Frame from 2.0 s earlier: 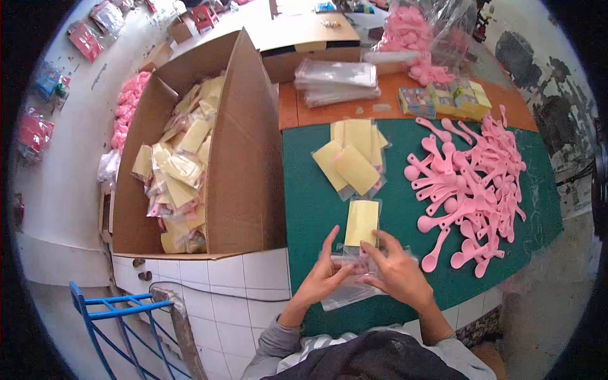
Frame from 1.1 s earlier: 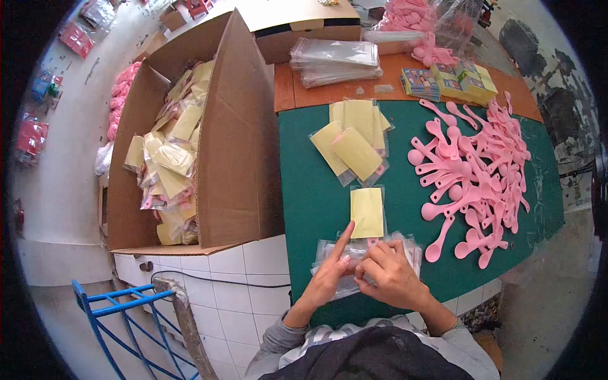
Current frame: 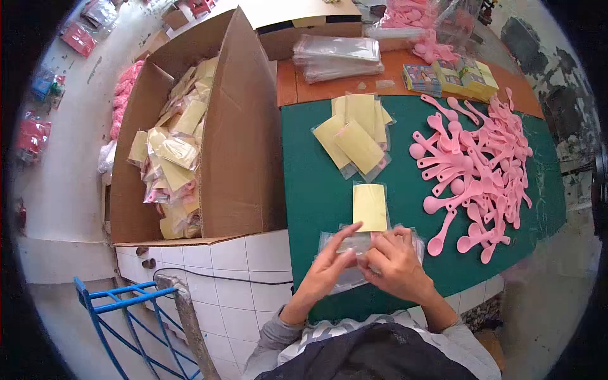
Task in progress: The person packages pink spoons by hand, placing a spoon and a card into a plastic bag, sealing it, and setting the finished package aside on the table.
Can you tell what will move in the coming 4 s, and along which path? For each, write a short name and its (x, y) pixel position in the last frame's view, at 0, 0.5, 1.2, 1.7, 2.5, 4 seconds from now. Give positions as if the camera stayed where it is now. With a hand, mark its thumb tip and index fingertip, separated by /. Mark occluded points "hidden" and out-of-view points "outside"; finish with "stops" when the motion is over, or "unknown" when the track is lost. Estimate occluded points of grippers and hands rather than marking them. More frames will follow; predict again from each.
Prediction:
bagged spoon with yellow card: (370, 213) (363, 215) (365, 228) (363, 229) (368, 132) (356, 120)
pink plastic spoon: (444, 202) (444, 202) (444, 202) (444, 202) (442, 203) (413, 223)
clear plastic bag: hidden hidden hidden hidden (365, 258) (383, 237)
left hand: (351, 250)/(355, 224) (353, 251)/(366, 240) (356, 266)/(354, 258) (355, 260)/(349, 251) (359, 190)/(354, 154) (374, 249)/(370, 218)
right hand: (365, 268)/(370, 262) (512, 171)/(517, 154) (384, 261)/(386, 253) (383, 248)/(391, 246) (440, 212)/(437, 198) (429, 236)/(426, 221)

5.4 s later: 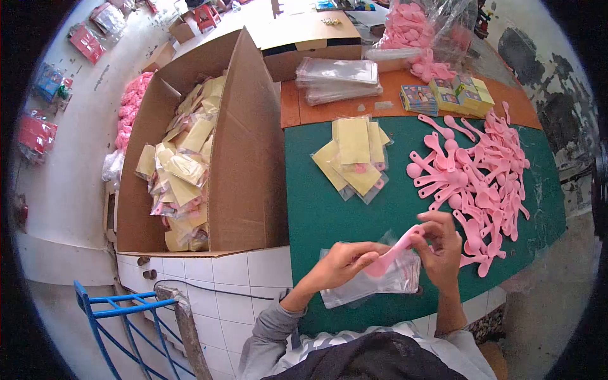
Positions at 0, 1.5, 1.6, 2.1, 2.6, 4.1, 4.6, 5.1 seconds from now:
pink plastic spoon: (392, 253) (363, 243) (362, 246) (370, 259) (377, 271) hidden (372, 266) (369, 260)
clear plastic bag: (375, 256) (373, 247) (372, 252) (383, 266) (387, 267) (358, 257) (360, 250) (358, 242)
picture card with yellow back: hidden (403, 227) (406, 228) (391, 255) (386, 263) (358, 245) (360, 237) (357, 232)
left hand: (378, 257)/(385, 246) (361, 236)/(373, 237) (363, 239)/(374, 239) (384, 263)/(391, 240) (365, 270)/(371, 232) (347, 299)/(342, 268) (353, 286)/(348, 258) (347, 282)/(358, 275)
right hand: (411, 235)/(415, 233) (433, 217)/(430, 203) (435, 225)/(432, 211) (401, 265)/(402, 256) (407, 265)/(412, 253) (364, 305)/(365, 295) (393, 310)/(392, 303) (450, 241)/(455, 216)

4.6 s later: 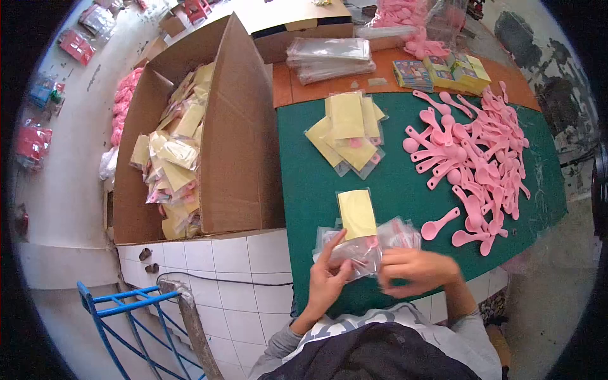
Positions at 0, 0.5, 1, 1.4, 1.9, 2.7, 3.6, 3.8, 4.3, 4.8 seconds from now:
pink plastic spoon: (371, 243) (368, 237) (375, 240) (376, 242) (376, 246) (318, 135) stops
clear plastic bag: (358, 226) (355, 219) (360, 221) (359, 219) (358, 224) (306, 124) stops
picture card with yellow back: (357, 214) (354, 209) (359, 214) (358, 215) (356, 220) (304, 120) stops
pink plastic spoon: (440, 223) (440, 223) (440, 223) (440, 223) (440, 223) (434, 216) (403, 224) (387, 232) (357, 250) (351, 256)
left hand: (352, 264)/(346, 235) (346, 259)/(357, 252) (352, 260)/(351, 250) (356, 252)/(349, 246) (354, 253)/(351, 239) (380, 237)/(378, 226) (367, 240)/(362, 221) (373, 234)/(371, 215) (361, 225)/(376, 225) (338, 232)/(359, 232)
right hand: (395, 289)/(393, 281) (451, 215)/(454, 189) (380, 252)/(386, 243) (379, 234)/(382, 235) (380, 238)/(377, 228) (457, 221)/(460, 213) (427, 214)/(436, 200) (404, 221)/(415, 202) (409, 207)/(401, 190) (418, 66)/(430, 60)

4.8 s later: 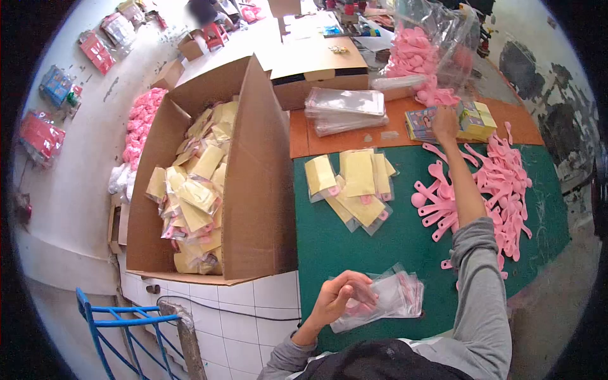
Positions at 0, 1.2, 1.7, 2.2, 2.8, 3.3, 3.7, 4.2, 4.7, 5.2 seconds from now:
pink plastic spoon: (358, 306) (373, 296) (379, 306) (372, 306) (375, 301) (374, 297) (373, 293) (372, 289) (376, 290) (380, 289)
clear plastic bag: (371, 293) (386, 290) (385, 295) (379, 298) (380, 299) (363, 275) (362, 279) (361, 273) (362, 275) (365, 276)
picture card with yellow back: hidden (423, 275) (396, 288) (382, 297) (376, 291) (363, 265) (361, 269) (359, 263) (362, 265) (363, 268)
left hand: (349, 287)/(367, 285) (374, 279)/(382, 275) (384, 290)/(392, 263) (362, 305)/(360, 261) (357, 297)/(343, 257) (351, 316)/(342, 287) (353, 313)/(344, 282) (351, 304)/(355, 285) (349, 305)/(360, 295) (358, 305)/(357, 295)
right hand: (428, 117)/(440, 111) (442, 267)/(442, 258) (410, 293)/(402, 282) (401, 297)/(410, 292) (396, 295)/(399, 286) (369, 321)/(367, 307) (361, 322)/(364, 315) (482, 249)/(478, 239) (379, 296)/(379, 282) (383, 303)/(386, 296)

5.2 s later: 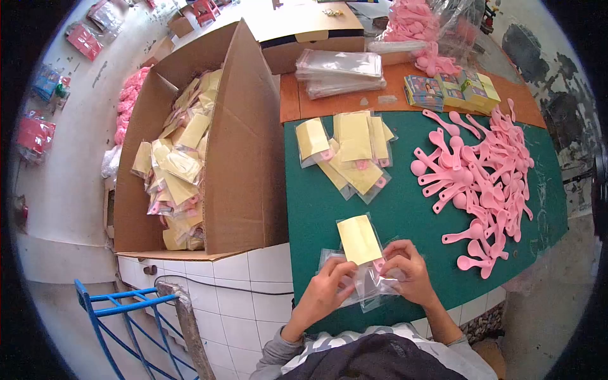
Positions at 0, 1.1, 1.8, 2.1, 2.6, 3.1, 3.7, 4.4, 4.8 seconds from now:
pink plastic spoon: (378, 264) (375, 268) (352, 157) stops
clear plastic bag: (361, 249) (355, 247) (333, 143) stops
picture card with yellow back: (359, 239) (354, 242) (330, 139) stops
pink plastic spoon: hidden hidden hidden (466, 222) (415, 248) (412, 246) (399, 253) (335, 258) (350, 251)
clear plastic bag: hidden hidden (371, 269) (376, 269) (378, 252) (381, 256) (388, 252) (346, 239) (367, 231)
left hand: (354, 281)/(352, 270) (354, 278)/(350, 261) (375, 263)/(373, 246) (380, 263)/(379, 255) (362, 256)/(357, 244) (368, 257)/(362, 235) (377, 257)/(383, 253) (326, 242)/(342, 234) (344, 233)/(358, 233)
right hand: (381, 279)/(384, 271) (379, 263)/(377, 249) (449, 221)/(446, 205) (470, 227)/(472, 215) (438, 237)/(442, 228) (443, 240)/(450, 229) (418, 248)/(425, 229) (423, 97)/(424, 79) (445, 86)/(446, 78)

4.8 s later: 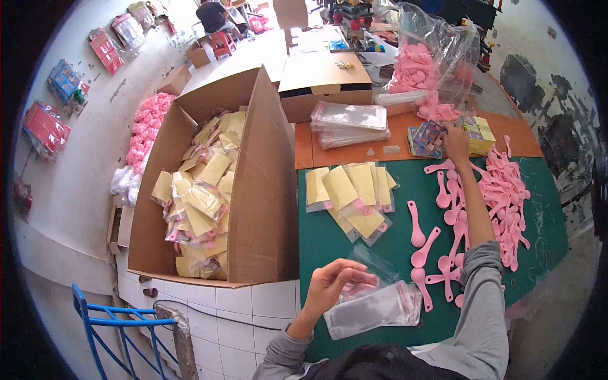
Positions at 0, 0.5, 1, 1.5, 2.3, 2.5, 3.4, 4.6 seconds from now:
pink plastic spoon: (355, 284) (369, 290) (366, 298) (370, 296) (383, 310) (378, 307) (374, 320) hidden
clear plastic bag: (371, 268) (378, 284) (380, 290) (383, 290) (388, 300) (386, 301) (364, 309) (365, 286)
picture card with yellow back: (430, 136) (412, 282) (415, 280) (406, 290) (393, 293) (388, 297) (361, 296) (367, 277)
left hand: (351, 269)/(363, 269) (369, 278)/(376, 276) (368, 287)/(375, 285) (374, 288)/(378, 281) (389, 301)/(383, 286) (371, 309)/(370, 285) (355, 314)/(341, 284) (342, 318)/(344, 297)
right hand: (444, 133)/(444, 126) (426, 272)/(421, 261) (429, 269)/(426, 259) (419, 284)/(412, 276) (400, 301)/(391, 289) (410, 292)/(408, 286) (382, 335)/(375, 308) (353, 329)/(357, 321)

